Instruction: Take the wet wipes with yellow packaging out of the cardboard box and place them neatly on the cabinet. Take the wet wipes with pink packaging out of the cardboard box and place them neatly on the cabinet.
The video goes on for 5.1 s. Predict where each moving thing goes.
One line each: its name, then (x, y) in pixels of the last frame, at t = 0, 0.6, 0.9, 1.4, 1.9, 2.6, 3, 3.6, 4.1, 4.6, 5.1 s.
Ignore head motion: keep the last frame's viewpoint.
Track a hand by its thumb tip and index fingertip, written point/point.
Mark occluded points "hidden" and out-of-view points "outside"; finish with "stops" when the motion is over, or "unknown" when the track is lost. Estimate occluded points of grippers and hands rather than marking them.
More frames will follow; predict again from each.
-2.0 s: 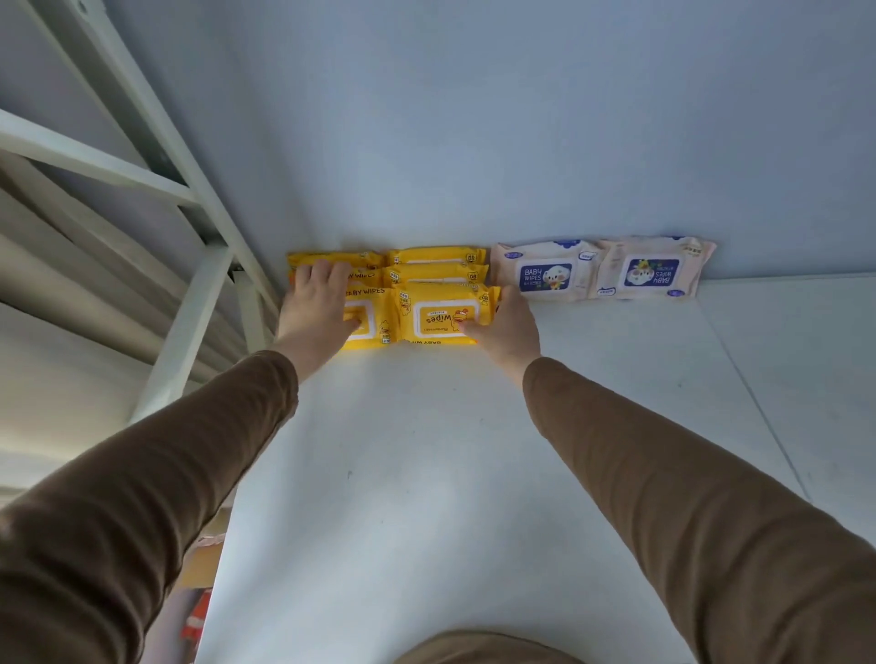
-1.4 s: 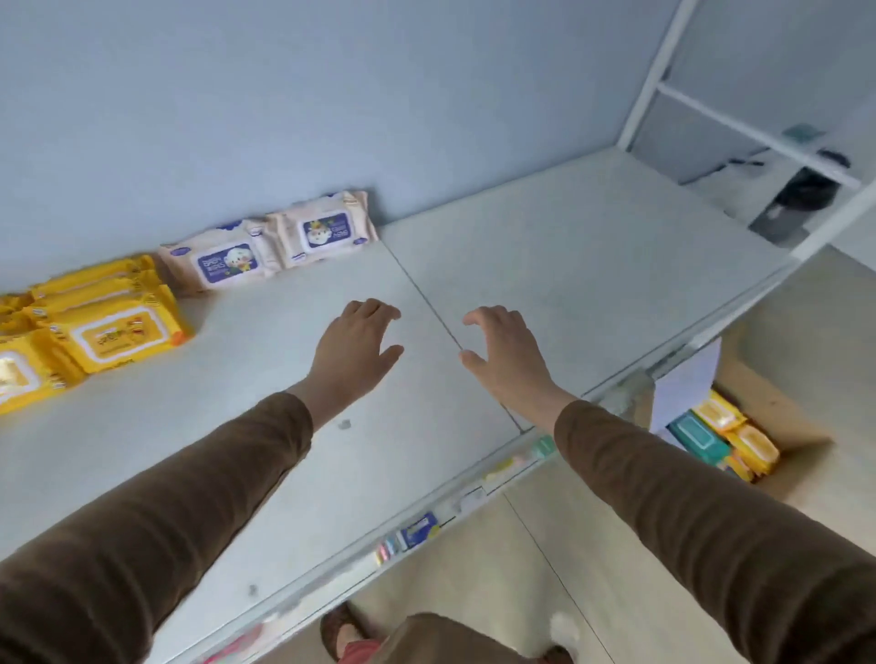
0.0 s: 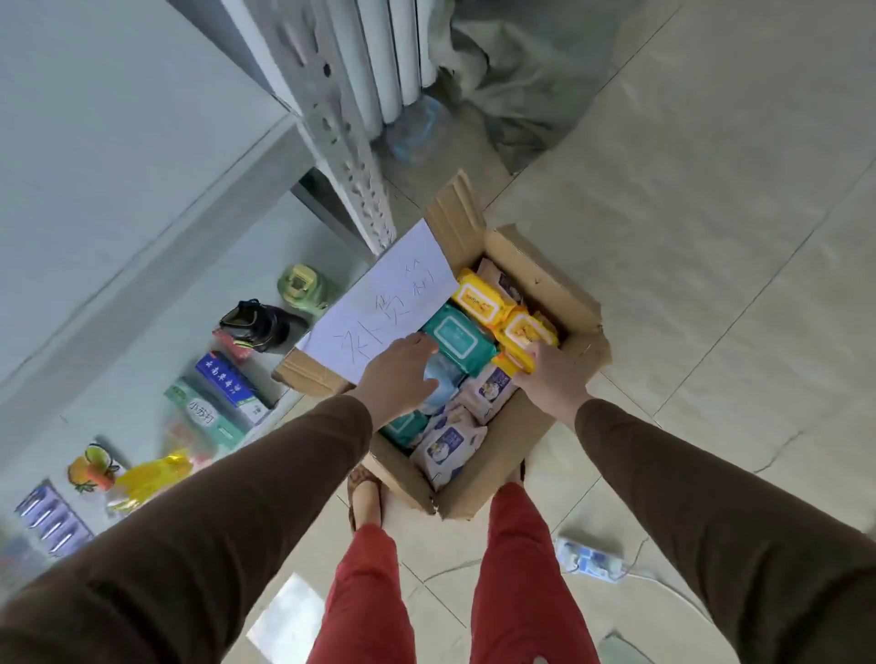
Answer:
yellow wet wipes pack: (480, 298) (489, 304) (483, 323) (417, 373) outside outside outside outside outside outside outside
yellow wet wipes pack: (527, 335) (522, 333) (519, 343) (487, 367) outside outside outside outside outside outside outside
left hand: (434, 375)/(435, 343) (465, 297)/(485, 270) (474, 308)/(482, 300) (421, 384)/(396, 379) outside outside outside outside outside outside outside
right hand: (513, 373)/(528, 351) (529, 348)/(545, 321) (531, 358)/(541, 345) (497, 383)/(499, 353) outside outside outside outside outside outside outside

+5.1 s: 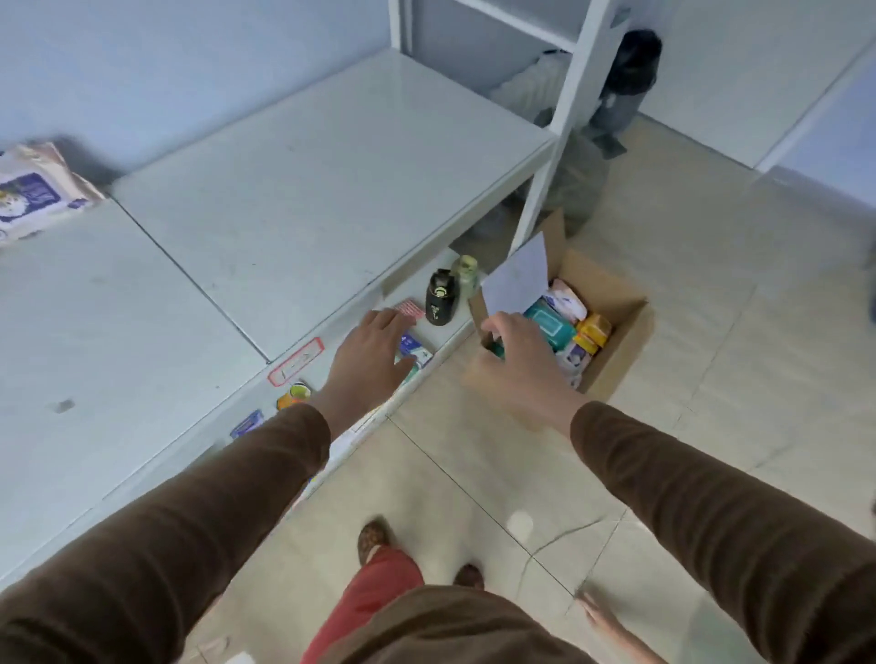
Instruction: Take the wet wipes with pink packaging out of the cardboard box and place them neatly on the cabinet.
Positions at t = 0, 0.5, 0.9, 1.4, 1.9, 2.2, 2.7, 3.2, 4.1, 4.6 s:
pink wet wipes pack: (554, 390) (554, 390) (554, 390) (554, 390) (556, 392) (556, 390) (549, 342) (413, 329) outside outside
pink wet wipes pack: (574, 357) (574, 357) (574, 357) (574, 357) (571, 360) (575, 361) (584, 305) (463, 246) (113, 215) (37, 207)
left hand: (414, 357)/(412, 324) (526, 330)/(523, 312) (553, 332)/(545, 319) (557, 383)/(545, 378) (559, 398)/(538, 387) (561, 395)/(542, 390) (559, 347)/(540, 341) (421, 346)/(388, 336) outside outside
right hand: (483, 351)/(486, 330) (596, 325)/(603, 318) (606, 328)/(605, 324) (587, 348)/(583, 345) (575, 347)/(570, 349) (581, 354)/(574, 353) (596, 306)/(575, 295) (498, 258)/(479, 237) (127, 213)/(120, 200) (37, 203)/(38, 190)

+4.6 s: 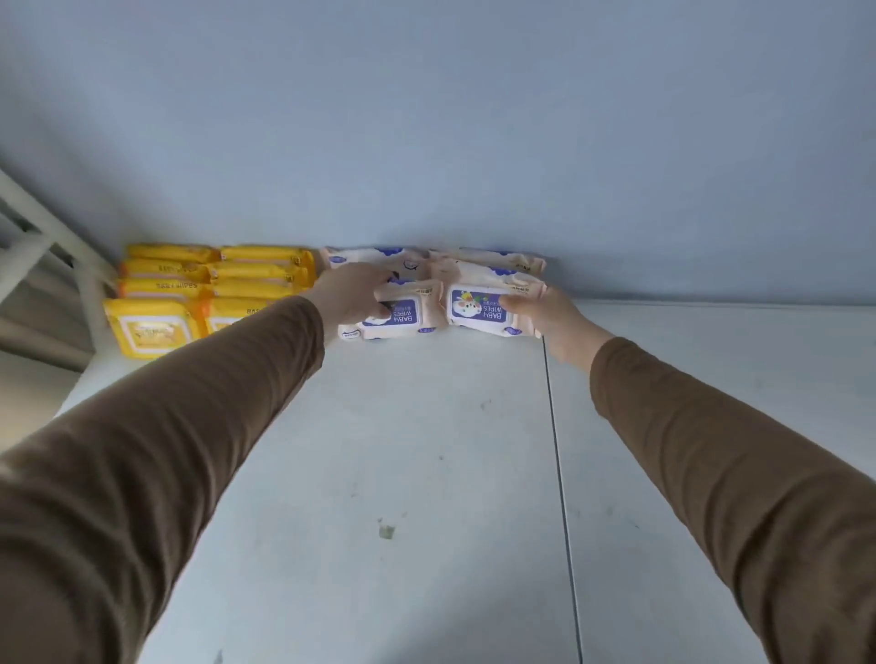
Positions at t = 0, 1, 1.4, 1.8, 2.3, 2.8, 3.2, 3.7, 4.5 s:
pink wet wipes pack: (391, 311) (376, 288) stops
pink wet wipes pack: (489, 304) (487, 284) stops
left hand: (388, 311)/(392, 281) (476, 371)/(473, 332) (750, 571)/(740, 515) outside outside outside outside outside outside
right hand: (496, 312)/(501, 290) (583, 385)/(593, 361) (872, 602)/(864, 568) outside outside outside outside outside outside

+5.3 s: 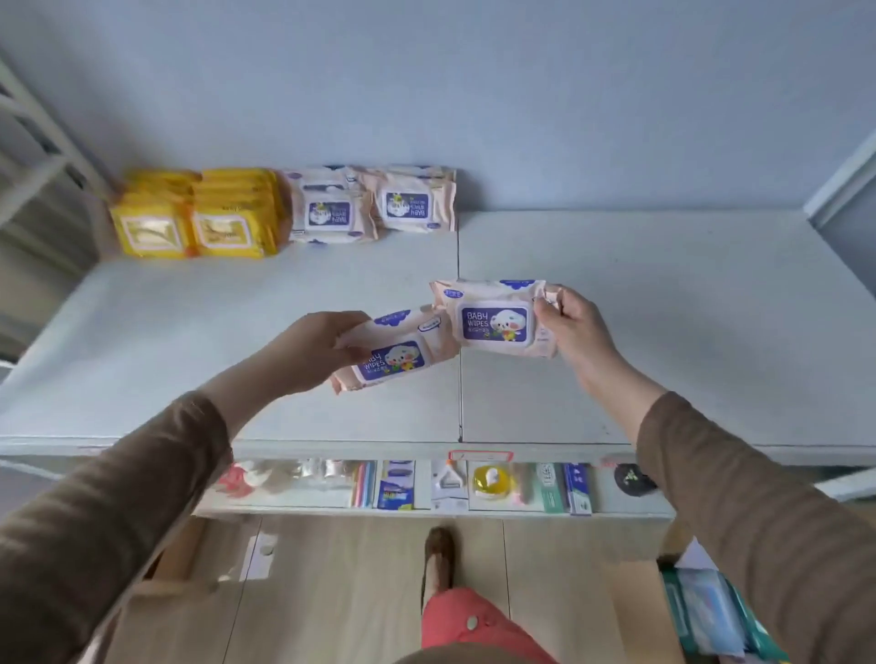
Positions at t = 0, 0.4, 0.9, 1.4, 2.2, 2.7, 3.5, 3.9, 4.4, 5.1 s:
pink wet wipes pack: (393, 352) (352, 260) (335, 224) (336, 222) (329, 214) stops
pink wet wipes pack: (495, 320) (430, 238) (411, 219) (413, 216) stops
pink wet wipes pack: (819, 605) (819, 605) (819, 605) (819, 605) (819, 605) (819, 605) (819, 605) (819, 605) (819, 605) (832, 618)
left hand: (361, 357)/(367, 346) (332, 253)/(337, 245) (317, 211)/(317, 202) (337, 222)/(329, 190) (380, 270)/(381, 243) (556, 432)/(570, 398) outside outside (834, 592)/(826, 576) (828, 609)/(790, 571)
right hand: (538, 303)/(528, 303) (457, 222)/(455, 231) (438, 206)/(437, 215) (418, 216)/(445, 209) (461, 285)/(476, 266) (644, 487)/(660, 461) outside outside outside/(858, 646) (847, 630)/(854, 643)

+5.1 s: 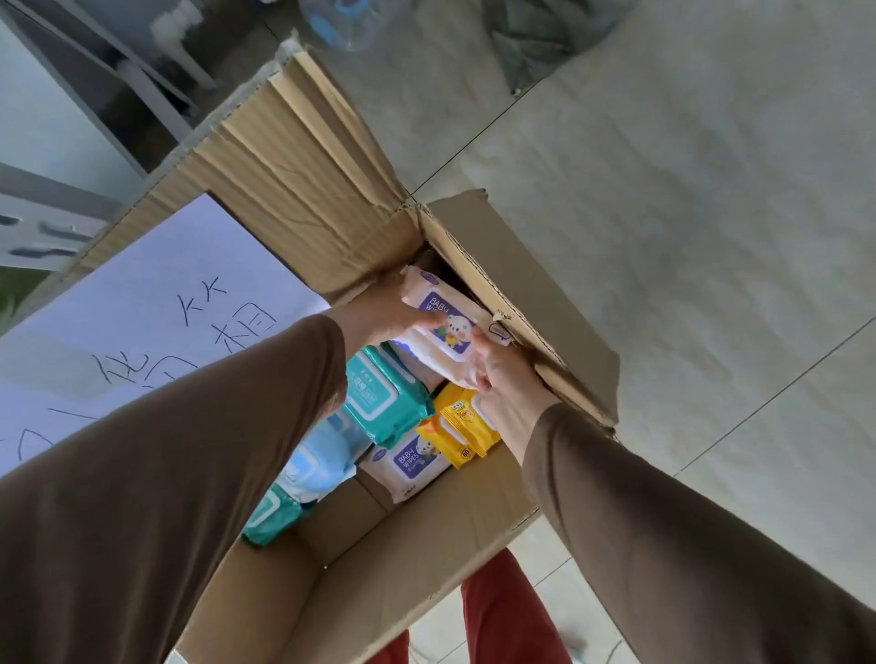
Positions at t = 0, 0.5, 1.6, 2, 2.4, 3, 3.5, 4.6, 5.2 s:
pink wet wipes pack: (450, 326) (461, 395) hidden hidden hidden hidden hidden hidden hidden
pink wet wipes pack: (418, 342) (451, 319) hidden hidden hidden hidden hidden hidden hidden
right hand: (469, 331)/(475, 347) (483, 398)/(491, 395) unknown

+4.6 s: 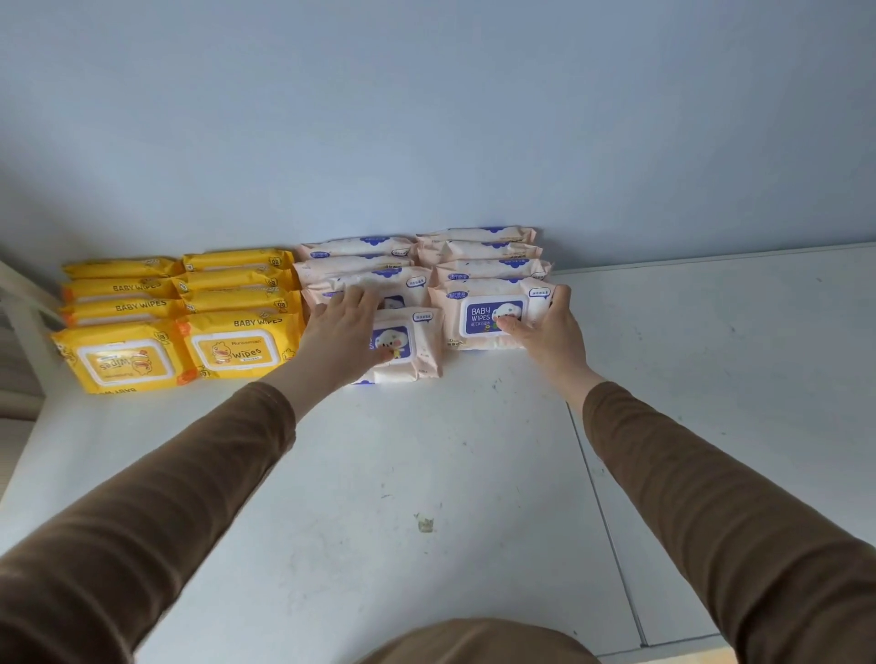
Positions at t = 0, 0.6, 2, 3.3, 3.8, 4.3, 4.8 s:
pink wet wipes pack: outside outside outside outside (866, 628) outside outside
left hand: (397, 352)/(382, 291) (390, 340)/(385, 288) outside outside outside outside outside
right hand: (497, 317)/(537, 302) (497, 319)/(538, 302) outside outside (864, 631)/outside outside outside

